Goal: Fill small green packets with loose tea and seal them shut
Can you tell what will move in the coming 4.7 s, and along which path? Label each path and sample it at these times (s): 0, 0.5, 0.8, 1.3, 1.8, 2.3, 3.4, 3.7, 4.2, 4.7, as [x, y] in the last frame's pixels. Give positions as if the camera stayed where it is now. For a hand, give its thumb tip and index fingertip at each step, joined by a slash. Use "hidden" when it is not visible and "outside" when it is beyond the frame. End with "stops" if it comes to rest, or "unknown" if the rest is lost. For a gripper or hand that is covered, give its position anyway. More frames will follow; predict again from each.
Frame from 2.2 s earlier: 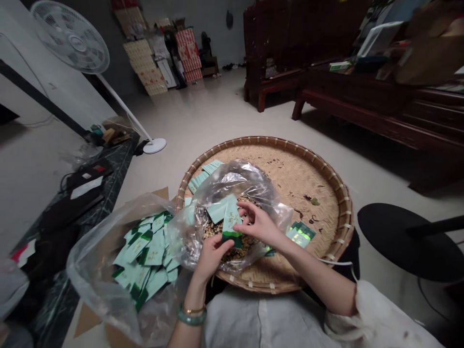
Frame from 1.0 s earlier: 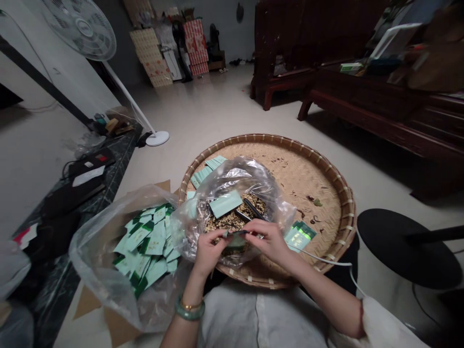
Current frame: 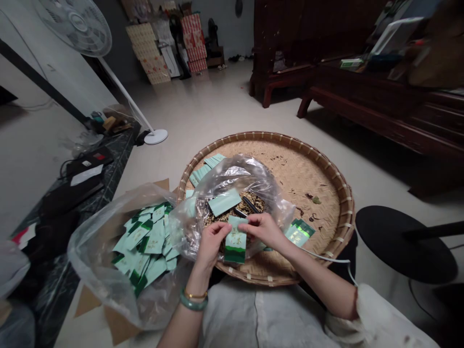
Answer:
green tea packet: [236, 240] [230, 228] [227, 227] [232, 234] [232, 228] stops
black handheld heat sealer: [252, 206] [251, 211] [251, 215] [248, 217] [251, 213] stops
left hand: [232, 226]/[231, 227] [240, 229]/[239, 223] [236, 227]/[235, 222] [241, 234]/[241, 230] [226, 224]/[232, 231] stops
right hand: [237, 226]/[247, 235] [247, 213]/[245, 204] [254, 220]/[250, 199] [249, 221]/[241, 211] [249, 216]/[241, 209] stops

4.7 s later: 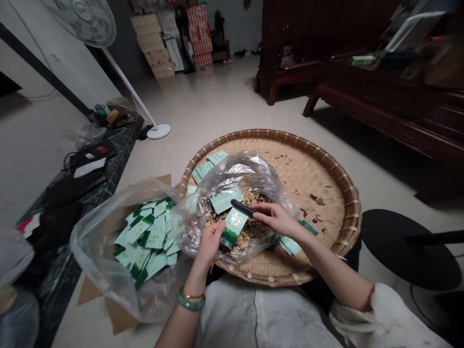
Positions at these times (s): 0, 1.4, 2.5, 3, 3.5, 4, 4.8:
green tea packet: [226, 199] [226, 199] [223, 216] [231, 229] [229, 222] [230, 217] [226, 217]
left hand: [227, 221]/[231, 231] [228, 226]/[230, 236] [221, 220]/[220, 217] [229, 226]/[226, 235] [224, 225]/[223, 223] [218, 219]/[221, 212] [224, 224]/[224, 208]
right hand: [252, 215]/[246, 209] [242, 203]/[245, 214] [228, 212]/[225, 204] [237, 217]/[226, 211] [238, 217]/[237, 221] [233, 220]/[234, 221] [228, 211]/[226, 222]

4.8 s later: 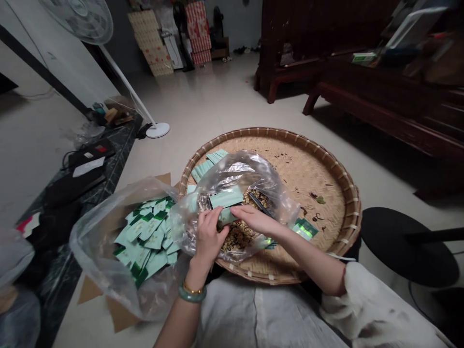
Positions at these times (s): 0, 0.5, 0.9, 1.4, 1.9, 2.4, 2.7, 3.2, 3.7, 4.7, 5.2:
green tea packet: [225, 216] [212, 213] [205, 211] [207, 213] [221, 217] [226, 220] [226, 221] [225, 221] [225, 221] [213, 221] [215, 221]
left hand: [224, 223]/[224, 207] [215, 219]/[208, 208] [211, 218]/[205, 212] [214, 220]/[206, 210] [221, 223]/[217, 208] [227, 225]/[226, 210] [228, 225]/[225, 209] [227, 226]/[225, 209] [227, 225]/[223, 209] [219, 222]/[214, 208] [220, 223]/[214, 208]
right hand: [228, 210]/[226, 221] [240, 234]/[225, 212] [231, 236]/[216, 219] [229, 230]/[222, 228] [242, 213]/[238, 210] [238, 212]/[230, 215] [236, 216]/[228, 217] [232, 220]/[218, 206] [239, 208]/[222, 199] [237, 222]/[233, 223] [235, 224]/[229, 224]

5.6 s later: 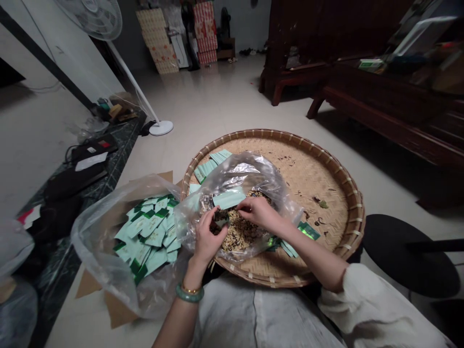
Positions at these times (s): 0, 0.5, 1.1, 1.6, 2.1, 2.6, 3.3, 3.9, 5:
green tea packet: [220, 220] [222, 220] [223, 220] [223, 220] [224, 220] [223, 217] [228, 210] [234, 217] [229, 223]
left hand: [223, 224]/[219, 207] [225, 224]/[221, 207] [227, 223]/[223, 207] [227, 223]/[223, 207] [226, 224]/[223, 207] [227, 223]/[223, 207] [230, 227]/[226, 213] [236, 224]/[234, 215] [240, 223]/[238, 220]
right hand: [240, 212]/[236, 213] [233, 209]/[226, 204] [228, 212]/[222, 210] [229, 212]/[224, 213] [227, 212]/[225, 213] [233, 218]/[229, 218] [241, 206]/[244, 212] [239, 211]/[240, 213] [251, 215]/[249, 205]

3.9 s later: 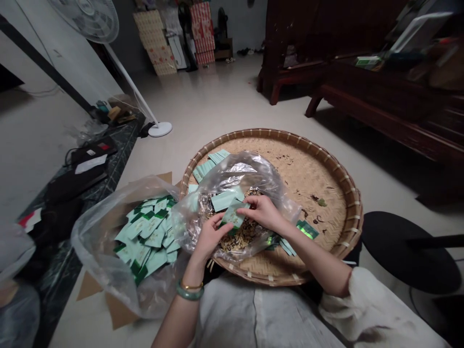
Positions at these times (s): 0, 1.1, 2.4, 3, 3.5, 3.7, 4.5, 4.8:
green tea packet: [233, 217] [228, 223] [234, 227] stops
left hand: [235, 224]/[233, 215] [239, 223]/[237, 220] [233, 216]/[238, 222] [231, 217]/[235, 224] [231, 218]/[235, 226] [231, 218]/[235, 226] [232, 217]/[237, 222] [232, 217]/[237, 221]
right hand: [237, 211]/[239, 213] [249, 214]/[247, 204] [251, 217]/[245, 208] stops

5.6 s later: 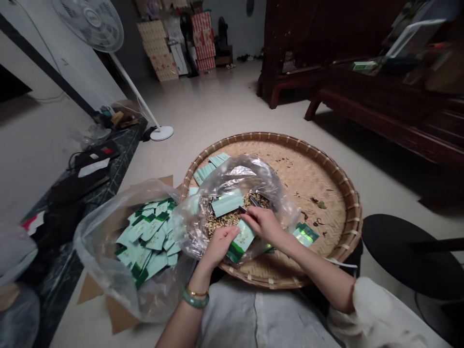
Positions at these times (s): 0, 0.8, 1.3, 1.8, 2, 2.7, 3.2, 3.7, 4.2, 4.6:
green tea packet: [228, 202] [226, 201] [222, 204] [234, 227] [238, 228] [238, 230] [240, 230] [238, 233] [237, 229] [237, 224]
left hand: [241, 228]/[241, 242] [182, 221]/[186, 204] [216, 219]/[208, 206] [230, 228]/[230, 226] [230, 228]/[230, 227] [233, 229]/[231, 229] [233, 228]/[232, 226] [235, 226]/[238, 224] [234, 225]/[236, 223] [225, 219]/[227, 221]
right hand: [241, 216]/[247, 225] [225, 212]/[219, 206] [222, 211]/[221, 212] [241, 216]/[235, 207] [244, 217]/[238, 206] [247, 220]/[238, 208] [245, 222]/[241, 211] [246, 223]/[237, 208] [246, 224]/[242, 228] [238, 229]/[240, 232]

